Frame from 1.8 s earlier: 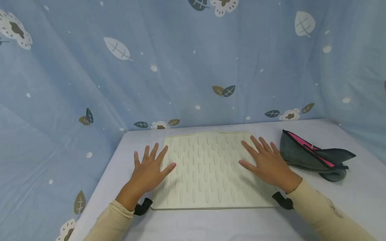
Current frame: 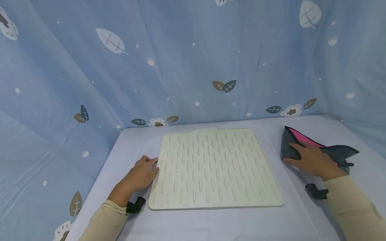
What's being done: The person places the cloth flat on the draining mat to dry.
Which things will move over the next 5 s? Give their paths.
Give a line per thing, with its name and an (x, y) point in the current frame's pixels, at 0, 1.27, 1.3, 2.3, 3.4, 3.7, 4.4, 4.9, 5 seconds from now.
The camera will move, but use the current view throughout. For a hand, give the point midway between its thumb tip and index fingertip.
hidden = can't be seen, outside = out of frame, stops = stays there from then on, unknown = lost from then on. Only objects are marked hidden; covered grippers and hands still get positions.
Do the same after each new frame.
pink and gray cloth: (315, 151) (313, 151) (313, 151) (296, 150) (274, 151) (270, 149) (258, 144) (247, 142) (245, 142)
right hand: (290, 154) (295, 153) (294, 153) (287, 141) (277, 139) (275, 140) (262, 135) (250, 135) (248, 135)

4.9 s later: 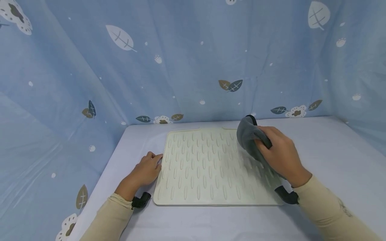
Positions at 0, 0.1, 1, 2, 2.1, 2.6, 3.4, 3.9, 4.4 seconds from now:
pink and gray cloth: (255, 141) (252, 141) (224, 147) (223, 161) (223, 162) (223, 163) (218, 165) stops
left hand: (159, 160) (159, 160) (159, 160) (159, 160) (159, 159) (159, 159) (159, 160) (159, 159) (176, 159)
right hand: (257, 134) (254, 135) (223, 146) (210, 175) (210, 178) (209, 180) (221, 179) (218, 176) (209, 177)

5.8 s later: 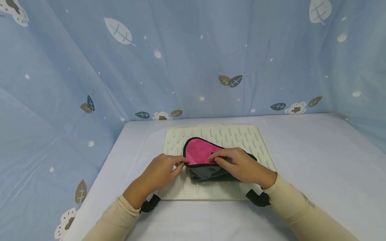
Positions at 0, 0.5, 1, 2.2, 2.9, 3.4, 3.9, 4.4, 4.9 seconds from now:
left hand: (185, 166) (174, 160) (175, 161) (176, 162) (166, 165) (169, 165) (185, 170) (180, 168) (181, 172)
right hand: (210, 162) (219, 153) (225, 155) (246, 167) (248, 170) (242, 184) (239, 183) (243, 166) (244, 169)

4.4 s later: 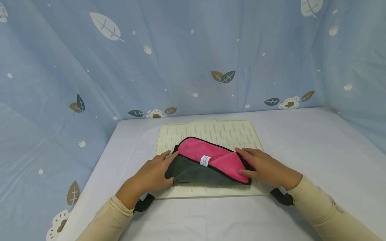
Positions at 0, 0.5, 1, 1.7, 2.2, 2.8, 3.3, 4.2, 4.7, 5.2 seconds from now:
left hand: (174, 167) (175, 170) (176, 165) (178, 160) (174, 153) (172, 164) (172, 171) (180, 168) (173, 159) (176, 164)
right hand: (237, 163) (238, 166) (239, 164) (237, 162) (240, 154) (240, 161) (243, 158) (246, 150) (247, 147) (244, 153)

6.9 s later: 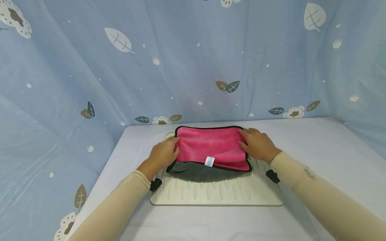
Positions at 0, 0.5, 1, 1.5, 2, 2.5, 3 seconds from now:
pink and gray cloth: (210, 153) (209, 155) (209, 156) (209, 156) (210, 157) (210, 161) (211, 162)
left hand: (178, 143) (177, 147) (186, 165) (186, 171) (189, 181) (186, 187) (186, 196)
right hand: (239, 137) (237, 141) (232, 168) (238, 176) (234, 182) (237, 197) (241, 200)

